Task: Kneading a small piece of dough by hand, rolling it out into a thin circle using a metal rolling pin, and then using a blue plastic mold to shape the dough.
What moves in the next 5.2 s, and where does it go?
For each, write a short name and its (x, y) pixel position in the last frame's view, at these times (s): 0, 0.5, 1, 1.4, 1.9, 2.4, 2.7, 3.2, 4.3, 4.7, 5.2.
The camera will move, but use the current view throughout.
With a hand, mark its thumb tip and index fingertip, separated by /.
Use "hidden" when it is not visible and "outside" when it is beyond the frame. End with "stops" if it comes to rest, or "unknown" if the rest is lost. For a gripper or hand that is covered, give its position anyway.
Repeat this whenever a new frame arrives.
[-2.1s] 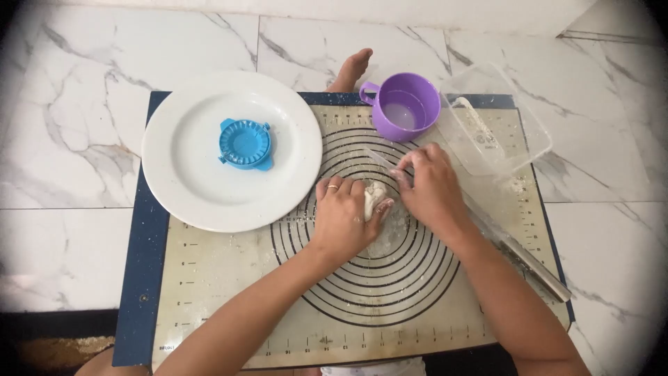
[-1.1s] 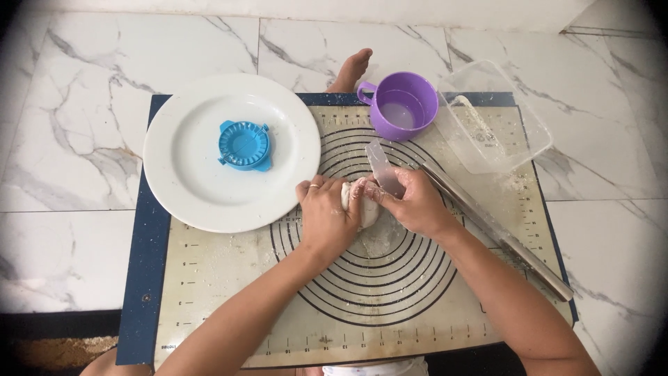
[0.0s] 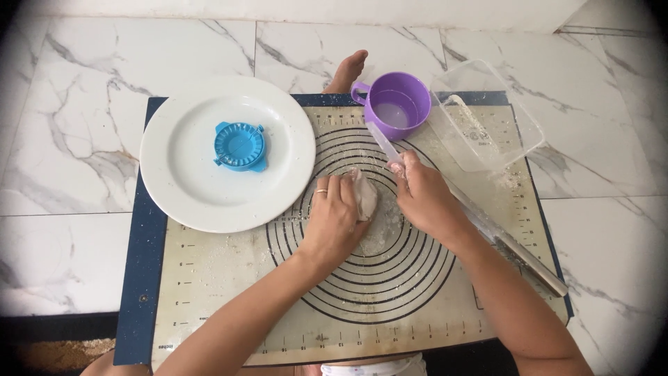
large lump of white dough: (359, 195) (353, 190) (354, 190) (352, 186) (353, 189) (353, 188) (354, 187) (356, 189) (354, 182) (330, 174) (339, 180)
translucent plastic knife: (394, 156) (376, 177) (371, 181) (370, 186) (366, 188) (366, 193) (368, 191) (373, 193) (374, 189) (386, 168) (372, 151)
left hand: (373, 221)/(347, 177) (371, 212)/(333, 180) (361, 212)/(339, 178) (363, 214)/(339, 179) (362, 215)/(338, 180) (360, 219)/(339, 181) (360, 218)/(339, 180) (369, 216)/(339, 180) (370, 207)/(342, 171) (356, 182)/(321, 157) (355, 195)/(337, 160)
right hand: (398, 167)/(395, 166) (396, 190)/(392, 183) (396, 198)/(391, 195) (390, 198)/(390, 200) (389, 204)/(388, 204) (391, 205)/(387, 208) (390, 205)/(388, 210) (397, 208)/(391, 193) (398, 206)/(398, 200) (391, 181)/(405, 181) (359, 193)/(356, 170)

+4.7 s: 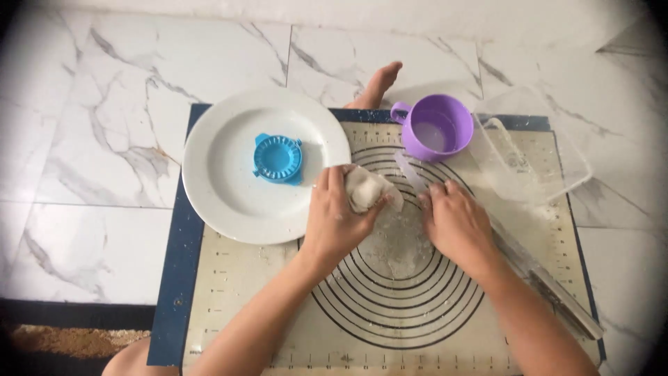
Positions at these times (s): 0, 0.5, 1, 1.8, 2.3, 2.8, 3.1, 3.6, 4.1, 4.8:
large lump of white dough: (366, 190) (375, 197) (375, 197) (377, 194) (375, 188) (377, 175) (373, 164) stops
translucent plastic knife: (419, 185) (435, 196) stops
left hand: (390, 199)/(355, 171) (387, 212)/(371, 175) (393, 206)/(371, 175) (397, 202)/(376, 169) (383, 203)/(382, 164) (378, 195)/(364, 163) (378, 183)/(359, 160) (400, 199)/(389, 186) (394, 187)/(389, 189) (386, 187)/(383, 186)
right hand: (421, 197)/(434, 197) (389, 209)/(388, 185) (417, 198)/(399, 172) (399, 212)/(415, 162) (413, 199)/(437, 156) (408, 196)/(422, 165) (406, 199)/(417, 172) (414, 198)/(420, 174) (412, 206)/(412, 184) (410, 205)/(407, 184)

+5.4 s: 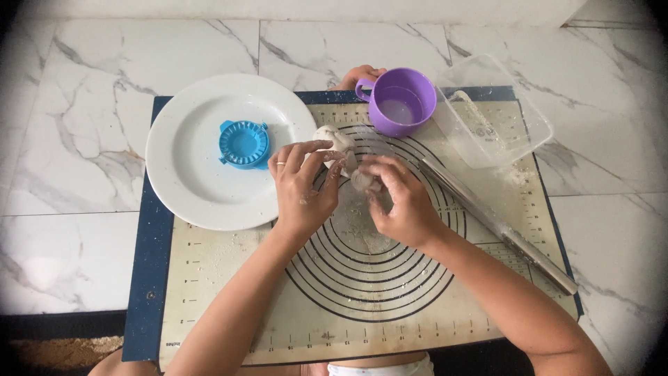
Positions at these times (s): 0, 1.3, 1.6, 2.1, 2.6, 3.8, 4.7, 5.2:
small piece of white dough: (363, 179) (347, 233) (353, 225) (354, 204) (352, 204) (368, 231) (368, 234) (369, 252)
left hand: (339, 159)/(339, 158) (310, 116)/(332, 100) (338, 146)/(352, 137) (356, 215)/(345, 194) (346, 207)/(344, 196) (357, 250)/(358, 233) (357, 248)/(357, 224) (351, 253)/(353, 251)
right hand: (369, 191)/(360, 168) (343, 246)/(339, 217) (351, 228)/(342, 204) (363, 214)/(355, 193) (362, 207)/(348, 196) (380, 241)/(366, 224) (390, 253)/(366, 224) (386, 251)/(366, 241)

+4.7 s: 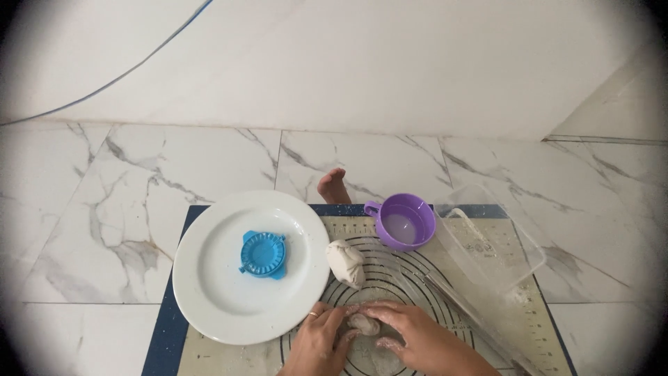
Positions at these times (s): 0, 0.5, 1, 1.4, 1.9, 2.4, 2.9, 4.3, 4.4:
small piece of white dough: (363, 324) (365, 335) (361, 331) (359, 330) (353, 329) (349, 312) stops
left hand: (352, 337)/(352, 311) (347, 335)/(350, 333) (356, 349)/(349, 328) (344, 345)/(353, 330) (336, 340)/(345, 330) (338, 314)/(337, 310) (347, 319)/(333, 300) (339, 311)/(331, 295) (339, 314)/(331, 294)
right hand: (383, 348)/(360, 315) (382, 335)/(363, 323) (369, 345)/(352, 316) (364, 346)/(349, 319) (366, 343)/(350, 318) (358, 319)/(345, 299) (365, 324)/(352, 302) (370, 320)/(355, 292) (365, 319)/(349, 290)

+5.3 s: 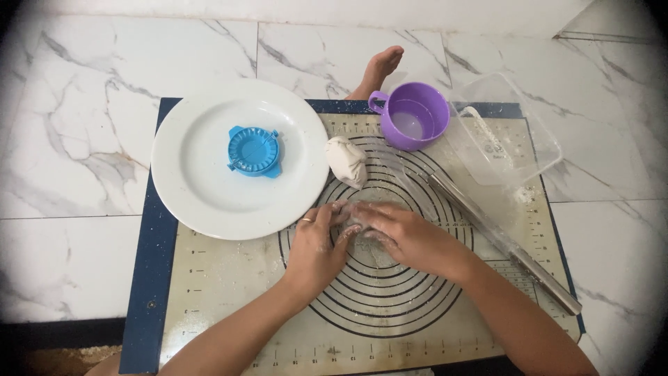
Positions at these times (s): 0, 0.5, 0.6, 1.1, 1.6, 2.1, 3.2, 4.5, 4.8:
small piece of white dough: (356, 221) (361, 223) (360, 222) (368, 215) (367, 218) (367, 217) (375, 223) (370, 221) (374, 216)
left hand: (362, 229)/(342, 207) (365, 237)/(343, 208) (363, 235)/(345, 206) (362, 228)/(349, 206) (363, 231)/(352, 217) (364, 229)/(354, 215) (362, 230)/(359, 218) (363, 227)/(360, 220) (366, 225)/(357, 216)
right hand: (376, 233)/(352, 213) (371, 231)/(363, 212) (372, 231)/(363, 214) (386, 221)/(369, 201) (378, 223)/(372, 210) (387, 227)/(372, 214) (386, 233)/(374, 218) (385, 224)/(377, 215) (388, 230)/(376, 204)

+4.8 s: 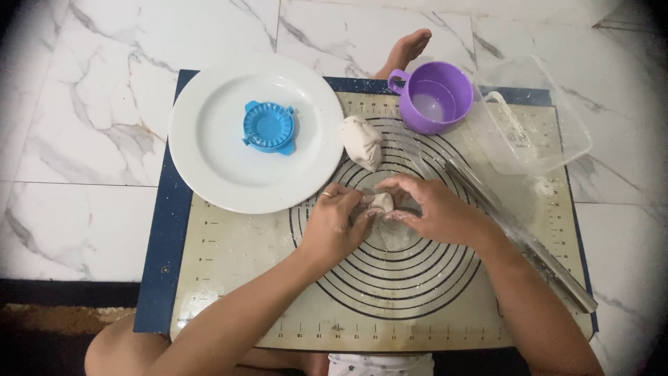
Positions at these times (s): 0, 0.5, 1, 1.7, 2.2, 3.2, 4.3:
small piece of white dough: (382, 203) (379, 202) (378, 201) (374, 201) (378, 215) (377, 226) (372, 222)
left hand: (374, 212)/(365, 202) (379, 210)/(372, 197) (374, 208)/(370, 196) (376, 212)/(372, 193) (364, 229)/(374, 205) (353, 235)/(373, 214) (356, 233)/(363, 198)
right hand: (395, 218)/(385, 191) (391, 207)/(390, 195) (390, 207)/(385, 194) (390, 208)/(384, 186) (386, 232)/(382, 205) (380, 246)/(389, 228) (384, 242)/(364, 211)

